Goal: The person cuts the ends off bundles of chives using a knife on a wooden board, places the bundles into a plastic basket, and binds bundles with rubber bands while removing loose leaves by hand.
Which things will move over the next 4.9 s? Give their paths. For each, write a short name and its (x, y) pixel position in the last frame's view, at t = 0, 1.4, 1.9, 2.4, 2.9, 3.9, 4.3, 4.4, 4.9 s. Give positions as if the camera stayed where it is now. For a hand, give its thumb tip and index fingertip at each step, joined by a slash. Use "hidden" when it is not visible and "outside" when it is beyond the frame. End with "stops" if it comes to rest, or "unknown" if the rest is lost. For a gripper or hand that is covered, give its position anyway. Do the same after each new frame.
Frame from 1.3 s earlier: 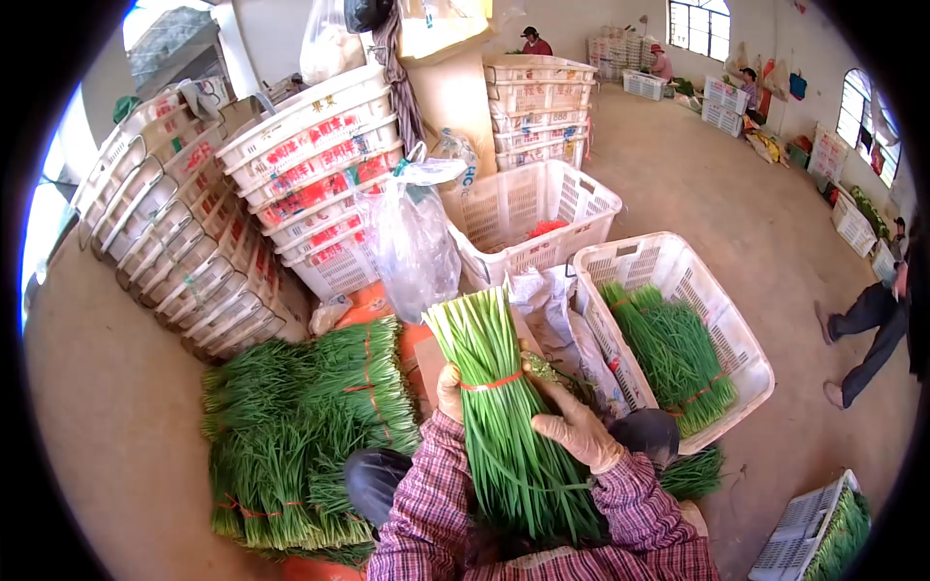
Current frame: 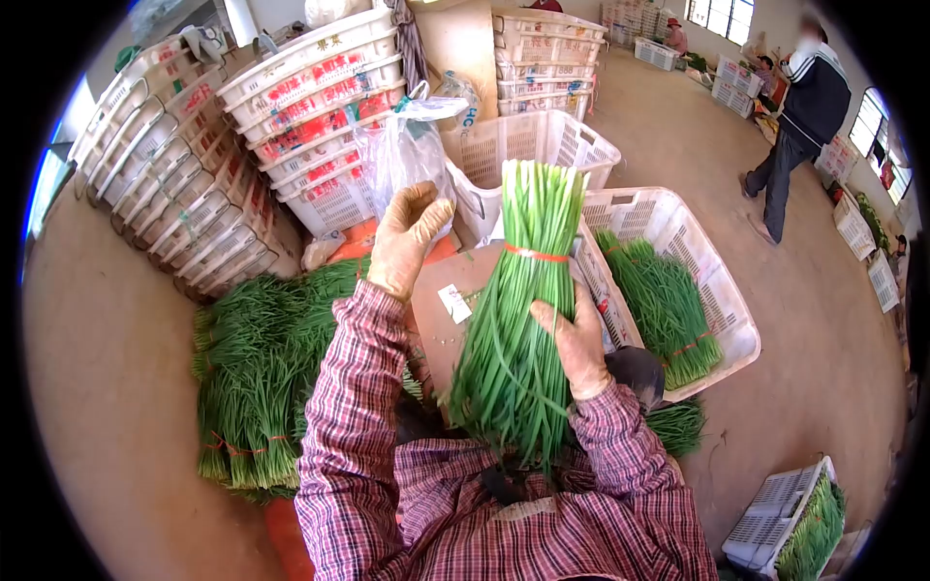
chive bundle with red rubber band: (520, 317) (510, 311) (486, 295) (488, 297) (477, 304) (516, 305) (515, 309) stops
left hand: (444, 202)/(434, 186) (512, 352)/(521, 344) (502, 345)/(510, 342) (499, 345)/(506, 355) (485, 347)/(504, 346) (494, 344)/(494, 319) stops
right hand: (537, 305)/(550, 273) (542, 316)/(543, 287) (528, 378)/(537, 372) (539, 400)/(533, 396) (560, 362)/(567, 341) (543, 335)/(560, 305) (531, 336)/(556, 296) (537, 333)/(558, 296) (545, 342)/(573, 306)

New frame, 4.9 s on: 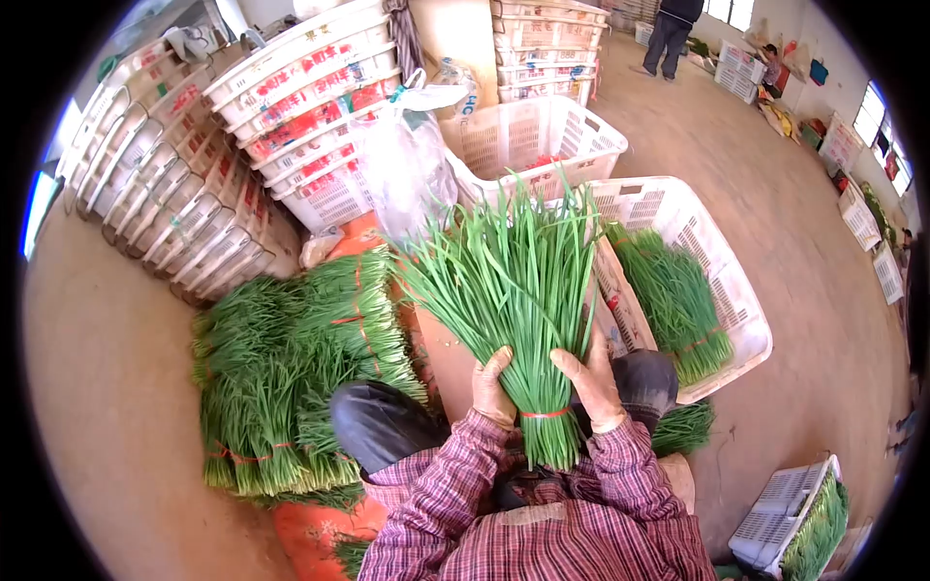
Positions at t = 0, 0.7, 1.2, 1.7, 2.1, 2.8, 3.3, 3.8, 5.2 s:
chive bundle with red rubber band: (523, 322) (530, 327) (534, 326) (522, 327) (486, 328) (493, 336) (504, 316) (512, 316) (512, 323)
single loose chive leaf: hidden hidden hidden (609, 313) (635, 327) (606, 277) hidden hidden hidden
left hand: (508, 352)/(506, 330) (508, 355)/(520, 340) (512, 356)/(524, 338) (500, 353)/(512, 336) (468, 339)/(479, 326) (476, 348)/(495, 336) (481, 358)/(480, 327) (488, 360)/(483, 328) (492, 359)/(491, 335)
right hand: (559, 354)/(587, 311) (604, 355)/(613, 328) (593, 339)/(585, 328) (595, 332)/(591, 330) (630, 332)/(624, 327) (610, 273)/(615, 260) (618, 256)/(617, 235) (609, 244)/(614, 209) (632, 253)/(630, 240)

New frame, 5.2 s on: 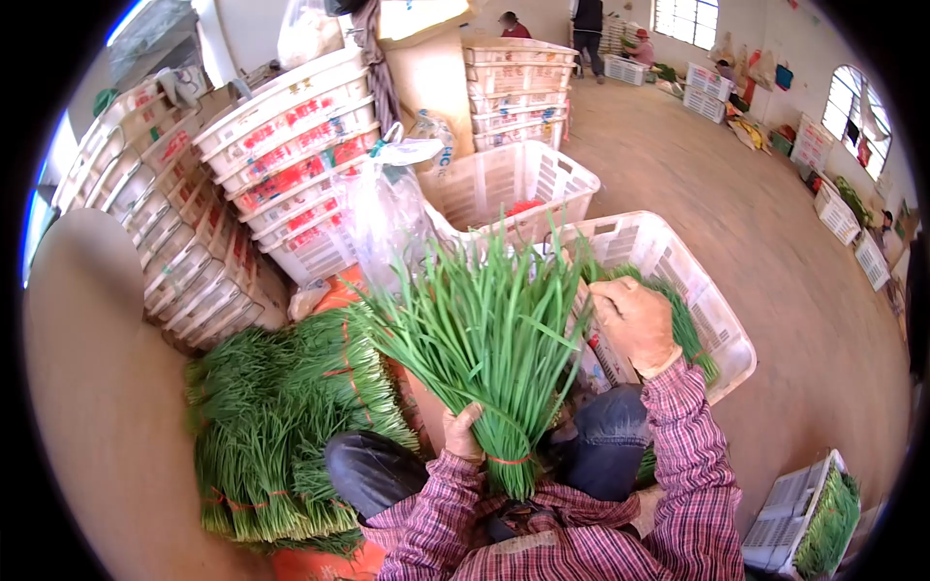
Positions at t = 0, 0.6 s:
right hand: (601, 296)/(598, 285) (618, 296)/(621, 269)

